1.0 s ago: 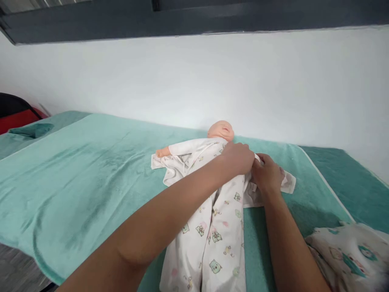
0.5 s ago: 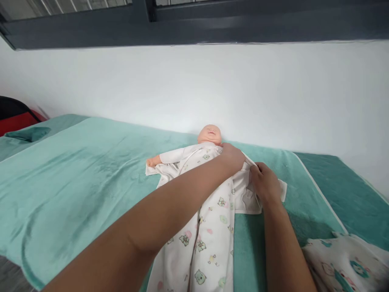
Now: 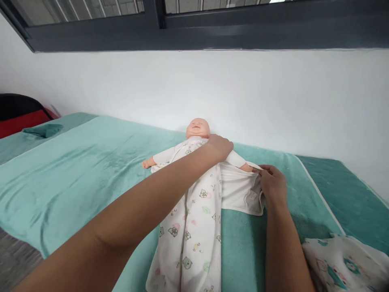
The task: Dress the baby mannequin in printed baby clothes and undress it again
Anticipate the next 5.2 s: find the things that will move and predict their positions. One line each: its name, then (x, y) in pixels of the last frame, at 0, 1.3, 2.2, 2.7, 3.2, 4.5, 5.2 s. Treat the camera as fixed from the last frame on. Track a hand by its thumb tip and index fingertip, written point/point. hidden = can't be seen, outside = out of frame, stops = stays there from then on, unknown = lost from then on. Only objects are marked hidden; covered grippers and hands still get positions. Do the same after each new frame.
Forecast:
baby mannequin: (191, 151) (195, 160) (194, 169) stops
bear-print baby pants: (193, 221) (193, 221) (194, 222) (192, 227) (192, 227) (195, 221) (191, 237)
white bear-print baby shirt: (240, 188) (238, 190) (239, 200) stops
left hand: (219, 154)/(224, 153) (219, 159)/(218, 156) (196, 161)/(191, 163) (187, 164)/(180, 178) (173, 209)/(174, 187) (173, 204)/(166, 207) (173, 234)/(166, 229)
right hand: (259, 171)/(256, 168) (257, 167)/(256, 161) (208, 163)/(212, 163) (215, 169)/(226, 184) (208, 215)/(215, 205) (213, 222)/(218, 228) (196, 260)/(205, 232)

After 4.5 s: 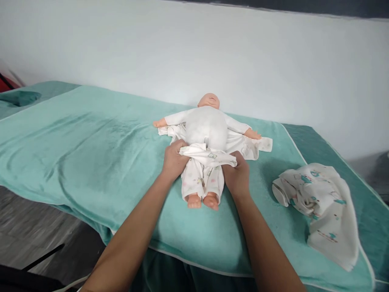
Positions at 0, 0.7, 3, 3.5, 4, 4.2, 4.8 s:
bear-print baby pants: (205, 170) (203, 181) (201, 207) (202, 215) (201, 221) (187, 260) hidden
left hand: (189, 152)/(184, 155) (192, 173)/(185, 171) (188, 203)/(188, 183) (139, 267)/(191, 181) (174, 271)/(184, 228) unknown
right hand: (223, 162)/(228, 165) (215, 183)/(218, 169) (201, 218)/(201, 211) (217, 272)/(209, 208) (226, 256)/(209, 223) unknown

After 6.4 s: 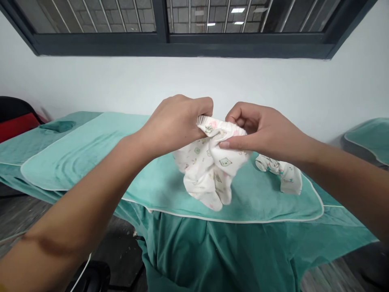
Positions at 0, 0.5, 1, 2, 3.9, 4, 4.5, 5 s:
baby mannequin: (211, 124) (211, 124) (211, 124) (211, 124) (154, 122) (151, 124) stops
bear-print baby pants: (211, 161) (210, 161) (222, 150) (179, 164) (183, 161) (183, 161) (196, 158) (220, 137)
white bear-print baby shirt: (231, 139) (231, 139) (231, 139) (231, 139) (231, 139) (231, 139) (209, 135) (241, 133)
left hand: (205, 128)/(199, 125) (209, 129)/(192, 135) (204, 110)/(186, 117) (185, 133)/(178, 134) (142, 121)/(144, 129) (143, 125)/(139, 125) (195, 150)/(197, 148) (210, 131)/(213, 127)
right hand: (218, 142)/(229, 131) (235, 150)/(246, 149) (258, 106)/(275, 121) (196, 175)/(198, 182) (166, 110)/(170, 114) (179, 113)/(185, 120) (208, 131)/(208, 131) (240, 135)/(237, 133)

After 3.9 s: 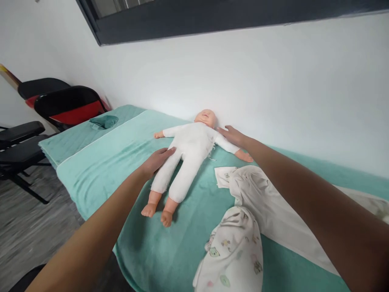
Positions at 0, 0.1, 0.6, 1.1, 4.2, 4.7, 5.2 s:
bear-print baby pants: (232, 251) (232, 251) (265, 279) (378, 280) hidden hidden hidden
white bear-print baby shirt: (277, 209) (277, 209) (293, 215) outside hidden hidden hidden
left hand: (177, 146)/(177, 153) (175, 154)/(171, 149) outside/(287, 282) outside unknown
right hand: (217, 128)/(220, 131) (238, 136)/(243, 147) (305, 206)/(298, 199) outside unknown

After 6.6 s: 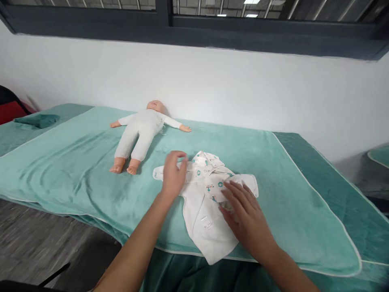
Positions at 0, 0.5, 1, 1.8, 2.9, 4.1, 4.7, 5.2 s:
teal-print baby shirt: (205, 207) (209, 211) (215, 211) (219, 203) (231, 161) (217, 189) (213, 167) (212, 169)
teal-print baby pants: (234, 187) (247, 176) (302, 207) (313, 217) stops
left hand: (185, 158)/(186, 155) (204, 168)/(205, 169) (216, 174)/(224, 166) (223, 153)/(225, 152) (181, 136)/(189, 132) (203, 160)/(200, 152) (199, 151)/(203, 143) (200, 150)/(198, 141)
right hand: (224, 203)/(220, 187) (255, 176)/(257, 178) (313, 206)/(308, 197) (271, 193)/(276, 173) (281, 144)/(265, 136) (220, 168)/(226, 158) (222, 152)/(226, 142) (220, 152)/(224, 145)

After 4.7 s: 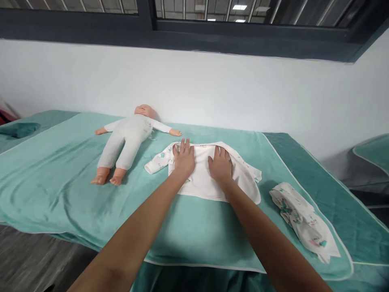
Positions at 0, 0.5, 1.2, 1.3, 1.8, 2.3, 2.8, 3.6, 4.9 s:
left hand: (189, 156)/(193, 147) (190, 155)/(188, 146) (198, 156)/(196, 150) (197, 156)/(194, 150) (196, 154)/(193, 148) (196, 153)/(194, 147) (195, 153)/(195, 148) (186, 151)/(190, 145) (143, 157)/(148, 150)
right hand: (212, 155)/(217, 146) (211, 156)/(215, 148) (209, 155)/(212, 148) (209, 155)/(214, 148) (205, 160)/(204, 154) (252, 165)/(260, 165) (250, 156)/(250, 148) (193, 156)/(192, 150) (191, 155)/(197, 147)

